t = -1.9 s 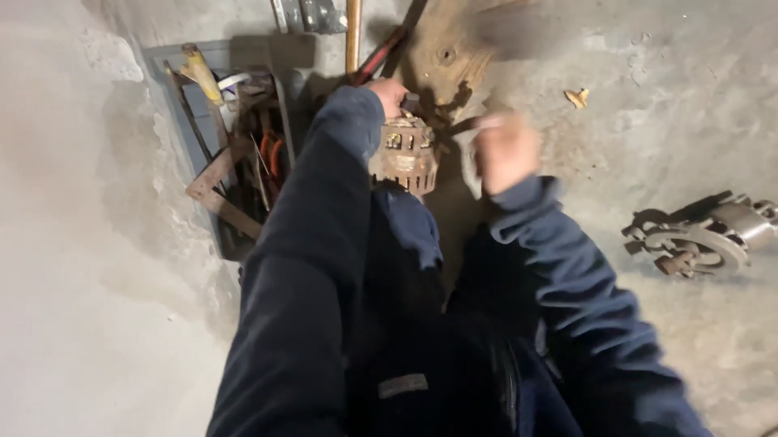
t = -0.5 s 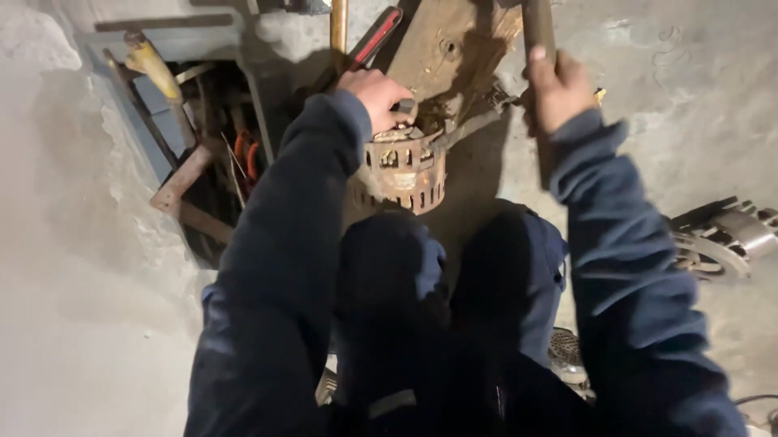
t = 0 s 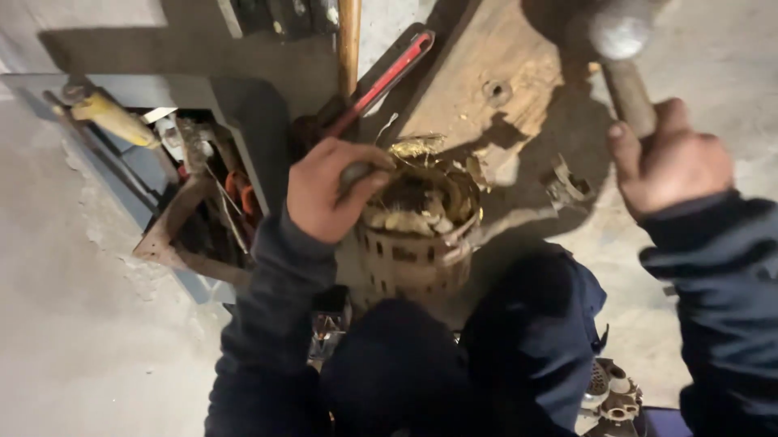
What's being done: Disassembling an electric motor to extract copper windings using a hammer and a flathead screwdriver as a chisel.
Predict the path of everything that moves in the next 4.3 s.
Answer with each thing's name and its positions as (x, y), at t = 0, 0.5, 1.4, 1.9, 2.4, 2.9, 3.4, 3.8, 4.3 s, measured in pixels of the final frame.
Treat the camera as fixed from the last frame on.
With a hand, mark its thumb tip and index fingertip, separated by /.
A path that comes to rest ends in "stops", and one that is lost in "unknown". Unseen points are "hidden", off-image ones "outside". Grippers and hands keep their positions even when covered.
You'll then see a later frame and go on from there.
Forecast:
small sledgehammer with wooden handle: (627, 79) (661, 118) (647, 123) (638, 127) (634, 100) (499, 215) (507, 213) (506, 206) (474, 240)
short steel chisel: (355, 177) (365, 182) (407, 185) (411, 191) (416, 194) (423, 171) (425, 172) (427, 170) (417, 166)
left hand: (384, 176)/(382, 159) (386, 186)/(386, 161) (417, 196)/(424, 174) (406, 200)/(426, 171) (410, 203)/(421, 183) (419, 193)/(428, 179) (420, 189)/(423, 174) (422, 188)/(425, 171) (422, 180)/(416, 165)
right hand: (613, 128)/(655, 124) (641, 166)/(667, 167) unknown

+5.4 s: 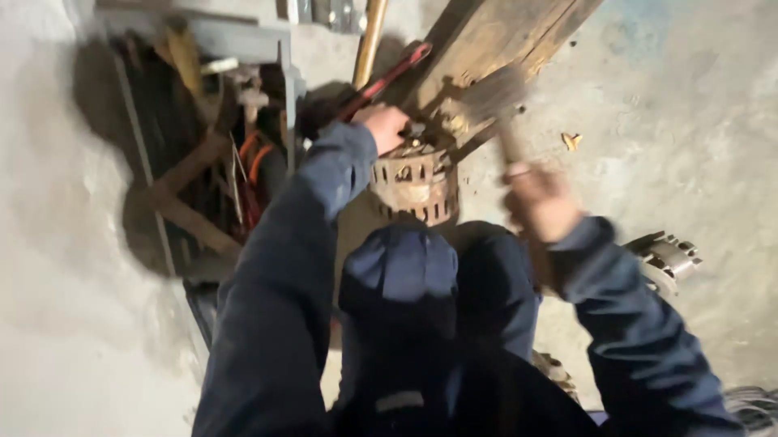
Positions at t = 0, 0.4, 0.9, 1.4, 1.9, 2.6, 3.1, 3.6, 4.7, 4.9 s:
small sledgehammer with wooden handle: (503, 124) (452, 137) (449, 134) (453, 126) (558, 192) (540, 220) (552, 209) stops
short steel chisel: (412, 130) (403, 123) (402, 119) (403, 111) (391, 113) hidden hidden hidden (396, 208) (380, 191)
slotted motor stator housing with copper windings: (415, 181) (415, 181) (415, 181) (415, 181) (415, 181) (392, 177) (383, 195) (395, 177) (390, 168) (402, 179)
left hand: (404, 140)/(402, 132) (401, 135)/(404, 125) (398, 128)/(397, 120) (396, 119)/(397, 114) (397, 116)/(396, 109) (404, 161)/(382, 116) (401, 185)/(387, 156) (380, 199)/(403, 174) (382, 195)/(393, 170) (372, 196)/(382, 161)
right hand: (522, 166)/(514, 177) (508, 181)/(507, 181) (491, 172)/(487, 174) (474, 157)/(479, 168) (549, 208)/(539, 215) (518, 231)/(528, 222) (407, 207)/(393, 205) (421, 225)/(405, 219) (438, 214)/(411, 211) (442, 211)/(411, 206)

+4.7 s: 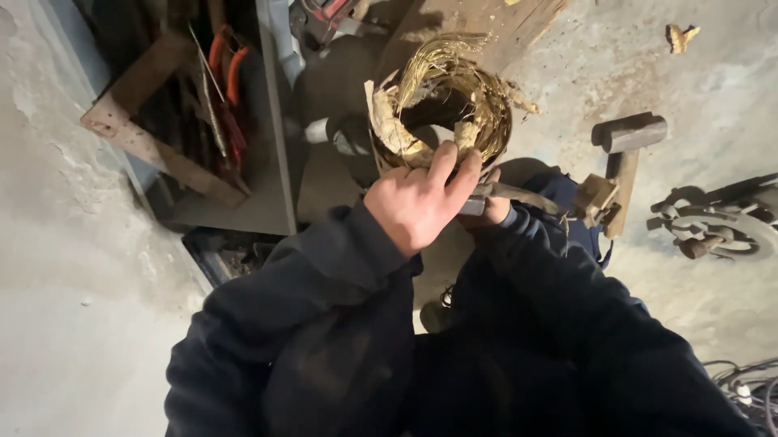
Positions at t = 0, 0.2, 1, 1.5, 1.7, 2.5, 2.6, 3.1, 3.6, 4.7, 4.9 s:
small sledgehammer with wooden handle: (624, 164) (624, 164) (624, 164) (624, 164) (624, 164) (624, 164) (624, 164) (624, 164) (610, 165) (573, 122) outside
short steel chisel: (472, 205) (453, 186) (526, 47) (501, 61) (508, 59) (508, 60) (508, 61) (493, 70) (485, 73) (486, 85) (485, 82)
slotted motor stator housing with copper windings: (440, 119) (446, 123) (468, 126) (439, 162) (440, 166) (442, 158) (446, 154) (436, 164) stops
left hand: (449, 183)/(469, 149) (437, 190)/(458, 141) (545, 61)/(556, 38) (512, 75)/(523, 62) (518, 73)/(525, 60) (518, 72)/(522, 57) (518, 71)/(522, 56) (503, 87)/(501, 80) (493, 94)/(491, 83) (490, 106)/(484, 88) (490, 108)/(488, 86)
right hand: (491, 170)/(454, 163) (500, 169)/(456, 158) (509, 168)/(458, 137) (460, 208)/(422, 183) (455, 208)/(421, 185) (450, 210)/(431, 191) (459, 214)/(435, 191) (488, 245)/(480, 232) (598, 186)/(619, 173) (566, 185)/(629, 128) (699, 193)/(747, 146)

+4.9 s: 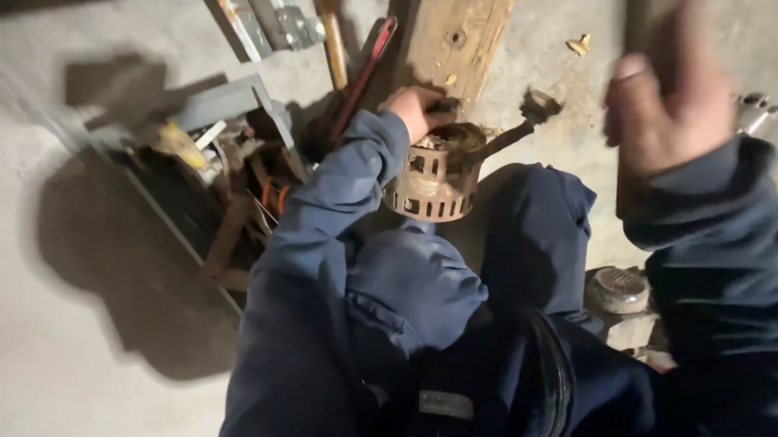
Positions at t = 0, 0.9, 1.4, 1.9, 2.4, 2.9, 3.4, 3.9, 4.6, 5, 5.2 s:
small sledgehammer with wooden handle: (656, 24) (574, 64) (519, 117) (568, 103) (603, 120) (595, 116) (603, 112) (644, 107) (637, 136) (613, 125) (613, 125)
short steel chisel: (444, 107) (438, 130) (436, 134) (437, 139) (366, 117) (417, 187) hidden hidden (464, 266) hidden hidden
slotted motor stator housing with copper windings: (434, 174) (434, 174) (434, 174) (434, 174) (434, 174) (440, 189) (488, 216) (494, 204) (496, 200) (496, 200) (489, 206)
left hand: (454, 121)/(449, 109) (448, 137)/(439, 127) (444, 146)/(439, 136) (442, 152)/(440, 141) (387, 122)/(384, 120) (428, 197)/(434, 169) (419, 222)/(432, 217) (457, 228)/(475, 199) (453, 260)/(459, 251) (468, 248)/(441, 201) (467, 243)/(445, 197)
right hand: (607, 97)/(620, 50) (531, 142)/(549, 87) (516, 169)/(532, 120) (535, 184)/(550, 140) (596, 187)/(620, 157) (602, 184)/(609, 159) (603, 183)/(613, 158) (637, 170)/(649, 147) (649, 136)/(650, 121) (558, 169)/(562, 146) (512, 187)/(520, 164)

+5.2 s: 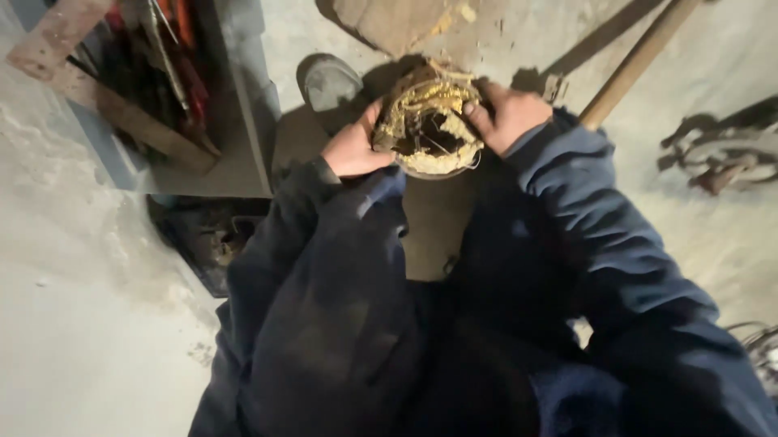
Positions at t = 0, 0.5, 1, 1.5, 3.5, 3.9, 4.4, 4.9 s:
short steel chisel: hidden hidden (370, 42) outside hidden hidden (454, 67) (457, 96)
slotted motor stator housing with copper windings: (432, 121) (437, 111) (442, 64) (434, 50) (477, 10) (452, 43) (498, 65) (494, 89)
left hand: (393, 159)/(384, 94) (394, 134)/(395, 66) (382, 68)/outside (334, 14)/outside unknown
right hand: (467, 105)/(484, 79) (471, 83)/(482, 78) (498, 42)/(501, 50) (488, 26)/(490, 39) outside (506, 26)/(493, 26) (556, 47)/(549, 66) (548, 69)/(545, 85)

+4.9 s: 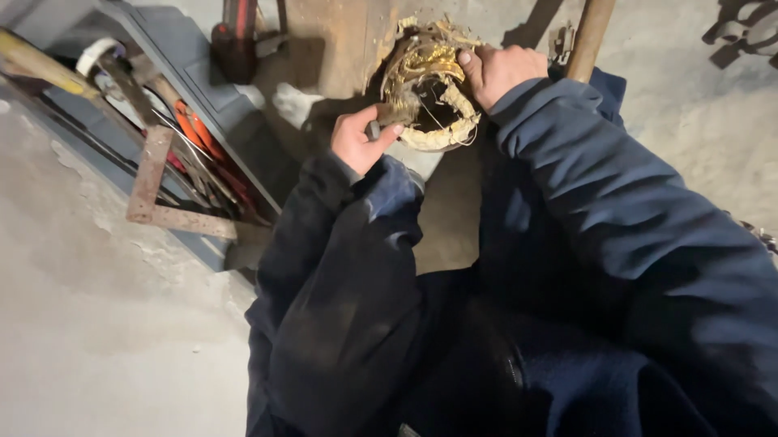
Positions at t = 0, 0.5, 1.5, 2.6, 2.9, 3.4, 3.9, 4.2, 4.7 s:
short steel chisel: (391, 117) (365, 141) (386, 149) (353, 152) (343, 153) (366, 155) (383, 150) (350, 121) (408, 78)
slotted motor stator housing with copper windings: (433, 90) (422, 102) (425, 122) (399, 132) (415, 123) (416, 134) (447, 145) (451, 147) (434, 130)
left hand: (400, 131)/(395, 112) (387, 141)/(389, 135) (404, 153)/(402, 140) (381, 71)/(365, 78) (370, 154)/(341, 119) (388, 162)/(366, 148) (406, 155)/(384, 165) (371, 130)/(370, 99) (422, 78)/(429, 68)
right hand: (462, 55)/(477, 65) (439, 97)/(428, 34) (450, 101)/(430, 88) (425, 103)/(431, 78) (433, 108)/(439, 63) (448, 113)/(460, 90) (476, 121)/(497, 93) (460, 119)/(487, 92) (451, 111)/(459, 66)

